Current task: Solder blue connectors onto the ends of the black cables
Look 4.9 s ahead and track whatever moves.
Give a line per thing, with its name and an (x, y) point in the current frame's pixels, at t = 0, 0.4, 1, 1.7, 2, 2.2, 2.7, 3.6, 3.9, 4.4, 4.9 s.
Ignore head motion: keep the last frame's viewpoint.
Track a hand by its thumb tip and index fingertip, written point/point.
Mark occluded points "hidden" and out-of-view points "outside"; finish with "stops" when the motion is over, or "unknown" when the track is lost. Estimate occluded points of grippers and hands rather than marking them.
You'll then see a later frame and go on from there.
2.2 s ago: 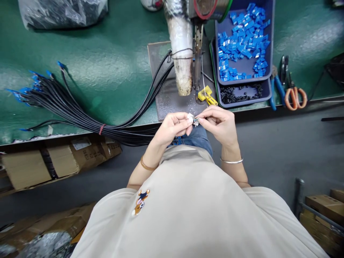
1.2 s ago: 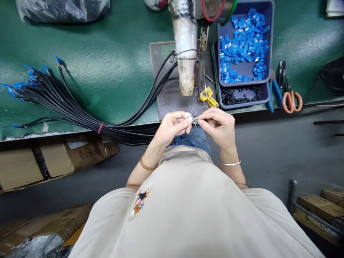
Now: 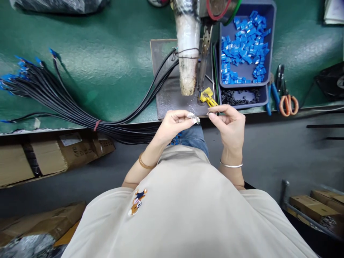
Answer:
black cable: (184, 119) (186, 118) (186, 119) (187, 123) (187, 134) (194, 130) (183, 113) (186, 116) (185, 116) (187, 118) (186, 115)
blue connector: hidden hidden hidden hidden hidden hidden hidden (198, 109) (202, 108) (200, 113) (202, 115)
thin metal rod: (213, 80) (211, 81) (211, 81) (224, 86) (239, 54) (231, 57) (235, 53) (207, 82) (207, 86) (207, 91) (209, 88)
left hand: (199, 121)/(197, 120) (200, 117)/(197, 121) (200, 120)/(199, 121) (196, 127)/(197, 128) (199, 144)/(199, 143) (204, 133)/(206, 133) (194, 115)/(192, 113) (202, 116)/(197, 118) (200, 114)/(194, 118) (203, 119)/(196, 121) (200, 118)/(196, 119)
right hand: (209, 114)/(209, 109) (203, 114)/(200, 115) (203, 115)/(201, 117) (241, 109)/(235, 104) (263, 77)/(261, 79) (247, 75)/(250, 77) (251, 72)/(250, 75) (200, 116)/(201, 117) (203, 114)/(201, 115) (207, 118)/(205, 119) (204, 120)/(204, 121)

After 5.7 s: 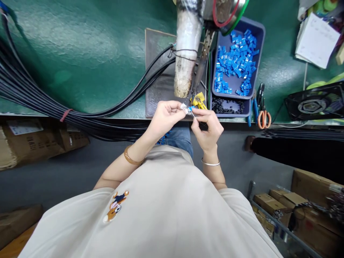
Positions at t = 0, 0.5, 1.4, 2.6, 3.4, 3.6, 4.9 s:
black cable: (177, 110) (178, 106) (177, 107) (176, 108) (177, 106) (176, 106) (176, 118)
blue connector: (192, 109) (192, 106) (193, 106) (192, 107) (193, 107) (191, 107) (190, 120)
left hand: (193, 113)/(187, 116) (192, 110)/(189, 110) (189, 110)/(187, 112) (188, 111)/(185, 113) (190, 111)/(186, 113) (188, 111)/(184, 114) (187, 124)/(185, 121)

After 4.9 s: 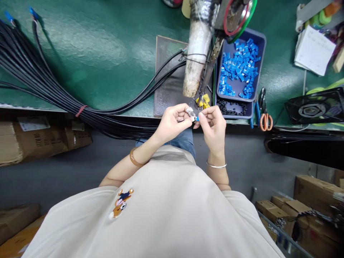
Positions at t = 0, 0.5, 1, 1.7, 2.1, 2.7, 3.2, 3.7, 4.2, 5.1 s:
black cable: (184, 116) (183, 119) (184, 118) (186, 110) (186, 109) (185, 110) (185, 111) (181, 125) (180, 125) (178, 126)
blue connector: (197, 118) (197, 121) (198, 121) (199, 110) (200, 107) (200, 108) (200, 108) (199, 126) (184, 156) (194, 124)
thin metal rod: hidden hidden hidden (213, 89) (213, 85) (214, 86) (212, 86) (214, 89) (223, 99) (211, 91)
left hand: (195, 122)/(192, 119) (195, 123)/(192, 123) (195, 123)/(194, 124) (195, 113)/(193, 114) (195, 109)/(195, 110) (194, 110)/(195, 112) (195, 110)/(194, 112) (190, 126)/(192, 124) (174, 149)/(169, 159) (194, 129)/(187, 129)
right hand: (200, 115)/(201, 118) (199, 117)/(201, 121) (200, 118)/(201, 120) (200, 117)/(199, 117) (201, 113)/(200, 115) (201, 114)/(200, 116) (200, 114)/(199, 116) (216, 115)/(217, 116) (234, 123)/(234, 125) (196, 121)/(197, 123)

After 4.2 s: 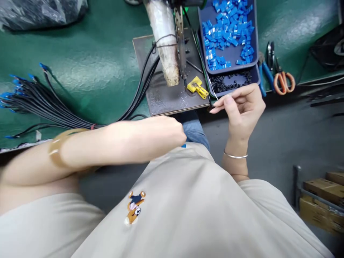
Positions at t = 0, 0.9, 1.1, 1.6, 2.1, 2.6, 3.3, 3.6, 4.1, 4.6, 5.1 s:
blue connector: (184, 145) (188, 111) (193, 105) (193, 103) (193, 103) (194, 102) (193, 102) (192, 103) (192, 104) (192, 101) (191, 103)
thin metal rod: (206, 73) (194, 70) (191, 73) (196, 72) stops
left hand: (172, 141)/(169, 153) (189, 116)/(184, 119) (191, 112)/(185, 113) (189, 113)/(186, 116) (191, 113)/(189, 115) (187, 112)/(187, 116) (187, 112)/(187, 116) (187, 114)/(188, 117) (186, 113)/(185, 116) (188, 112)/(187, 114) (189, 111)/(188, 111)
right hand: (227, 96)/(230, 98) (189, 107)/(191, 110) (198, 101)/(200, 103) (191, 110)/(189, 111) (191, 108)/(192, 110) (191, 109)/(194, 109) (192, 111)/(188, 106) (196, 106)/(190, 106) (195, 110)/(191, 108) (192, 109)/(193, 111) (219, 94)/(219, 83)

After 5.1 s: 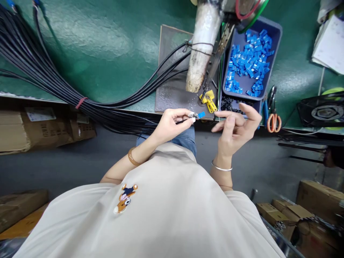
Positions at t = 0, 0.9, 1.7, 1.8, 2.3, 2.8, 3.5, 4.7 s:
black cable: (183, 120) (187, 104) stops
blue connector: (201, 115) (203, 102) stops
left hand: (198, 121)/(195, 121) (204, 104)/(195, 108) (202, 104)/(196, 107) (204, 103)/(196, 106) (200, 106)/(197, 107) (200, 105)/(197, 107) (199, 106)/(197, 108) (201, 104)/(198, 108)
right hand: (232, 118)/(235, 108) (204, 110)/(203, 113) (205, 108)/(203, 111) (204, 108)/(203, 111) (203, 113)/(203, 115) (203, 109)/(202, 110) stops

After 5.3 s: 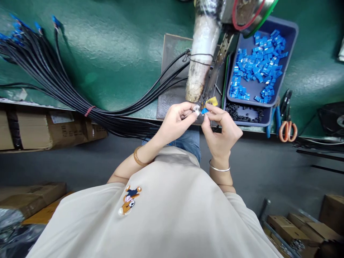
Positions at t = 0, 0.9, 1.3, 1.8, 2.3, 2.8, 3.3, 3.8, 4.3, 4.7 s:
black cable: (187, 114) (188, 127) (183, 128) (183, 125) (189, 120) (190, 118) (189, 120) (172, 132) hidden hidden
blue connector: (204, 111) (203, 125) (199, 127) (200, 121) (203, 114) (205, 113) (204, 115) hidden hidden hidden
thin metal rod: hidden (206, 108) (203, 112) (224, 109) (224, 92) (224, 81) (226, 85) (232, 103) (254, 127) (251, 75)
black cable: hidden hidden hidden hidden hidden hidden hidden hidden (157, 53) (181, 144)
left hand: (201, 114)/(199, 118) (197, 130)/(197, 125) (191, 129)/(194, 129) (191, 125)/(196, 123) (194, 118)/(199, 115) (194, 117)/(199, 113) (195, 118)/(199, 117) (182, 132)/(182, 133) (164, 66)/(163, 71) (192, 156)/(193, 151)
right hand: (206, 118)/(205, 121) (206, 120)/(208, 123) (201, 124)/(203, 126) (233, 127)/(233, 120) (205, 122)/(202, 124) (205, 120)/(203, 123) (205, 123)/(203, 127) (239, 124)/(240, 128) (236, 157)/(229, 157) (251, 111)/(254, 117)

